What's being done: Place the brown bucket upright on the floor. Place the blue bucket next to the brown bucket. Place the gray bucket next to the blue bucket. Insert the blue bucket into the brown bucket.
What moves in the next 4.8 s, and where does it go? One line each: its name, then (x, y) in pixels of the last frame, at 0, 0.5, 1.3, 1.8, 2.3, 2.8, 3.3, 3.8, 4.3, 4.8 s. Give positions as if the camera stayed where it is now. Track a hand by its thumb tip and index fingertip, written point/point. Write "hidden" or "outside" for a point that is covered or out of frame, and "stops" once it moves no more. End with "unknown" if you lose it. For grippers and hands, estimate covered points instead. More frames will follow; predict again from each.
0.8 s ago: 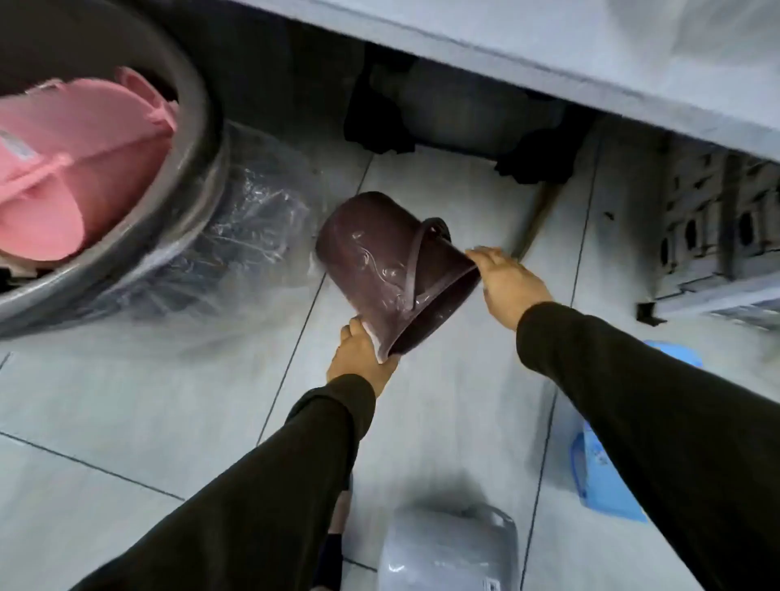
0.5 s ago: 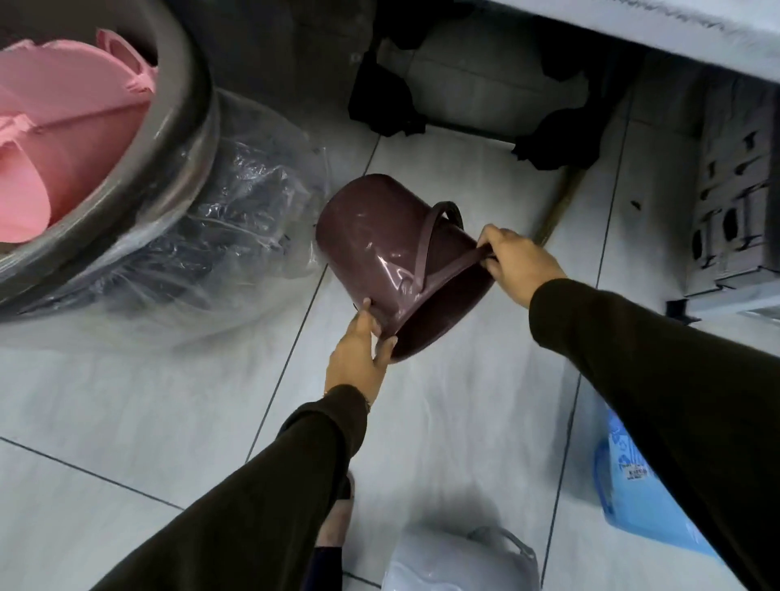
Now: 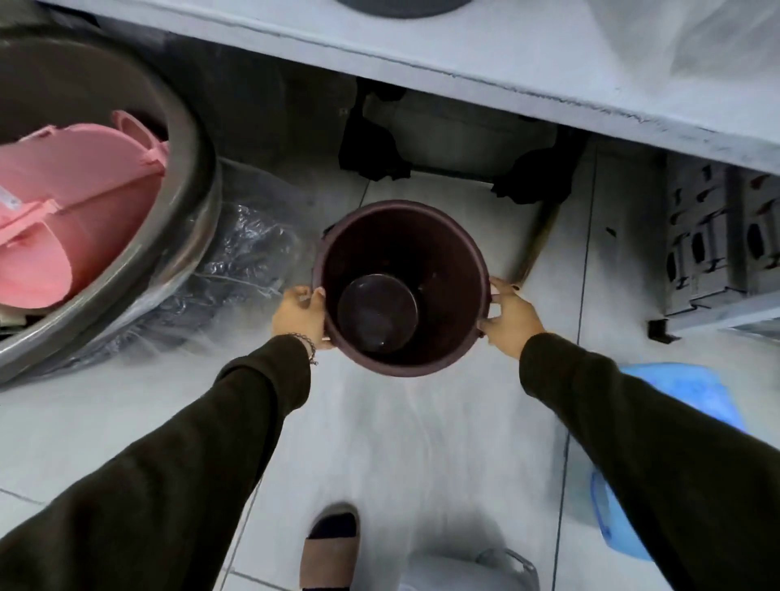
brown plastic bucket: (400, 289) (382, 287) (374, 289) stops
blue patterned plastic bucket: (668, 445) (668, 445) (686, 468) (704, 418) (711, 409) (711, 409) (711, 409) (711, 409) (711, 409) (736, 420)
small gray plastic bucket: (466, 575) (466, 575) (466, 575) (466, 575) (466, 575) (466, 575) outside outside outside outside
left hand: (320, 292)/(315, 293) (345, 333)/(330, 282) outside/(636, 535) (695, 467)/(662, 417) (698, 502)/(672, 454) outside outside outside (688, 548)/(659, 523) (766, 487)/(712, 483)
right hand: (476, 320)/(483, 281) (497, 321)/(513, 298) outside outside outside outside outside outside outside outside

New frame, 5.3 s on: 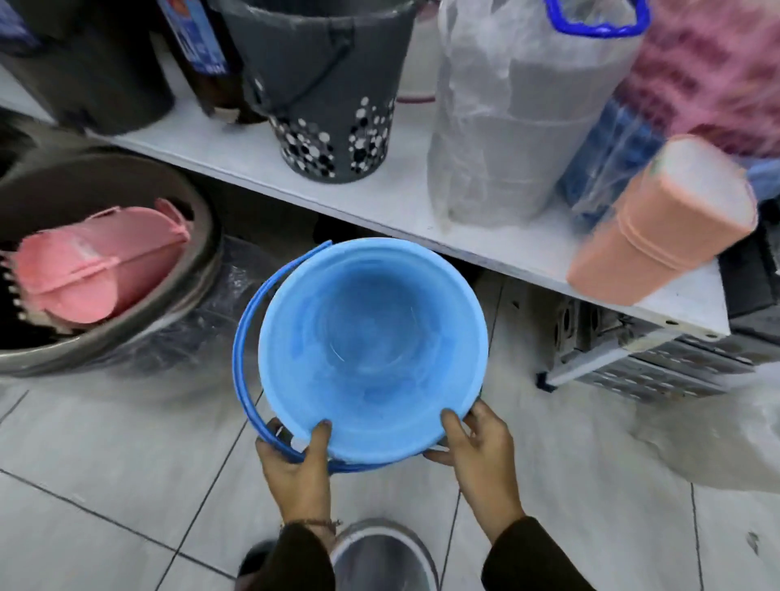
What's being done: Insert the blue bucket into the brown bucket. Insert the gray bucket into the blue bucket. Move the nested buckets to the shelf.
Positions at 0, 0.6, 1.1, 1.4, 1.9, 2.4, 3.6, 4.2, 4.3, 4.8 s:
brown plastic bucket: (324, 333) (324, 333) (324, 333) (324, 333) (324, 333) hidden hidden (306, 342) (295, 306) outside
blue patterned plastic bucket: (372, 349) (318, 337) (318, 374) (318, 374) (318, 374) (318, 374) (322, 370) (232, 336) (169, 286) hidden
small gray plastic bucket: (381, 563) (381, 563) (381, 563) (381, 563) (396, 587) (382, 400) (323, 373) (240, 349) (191, 313) hidden
left hand: (319, 421)/(283, 411) (272, 381)/(256, 367) (267, 465)/(262, 449) (313, 556)/(308, 543) outside/(334, 574) (314, 450)/(294, 408) (278, 407)/(263, 397) (130, 375)/(102, 347) (33, 363)/(2, 327) unknown
right hand: (439, 410)/(433, 395) (356, 378)/(364, 374) (389, 466)/(407, 452) outside/(454, 587) outside (429, 446)/(438, 417) (351, 409)/(378, 386) (309, 427)/(366, 369) (282, 420)/(359, 342) unknown

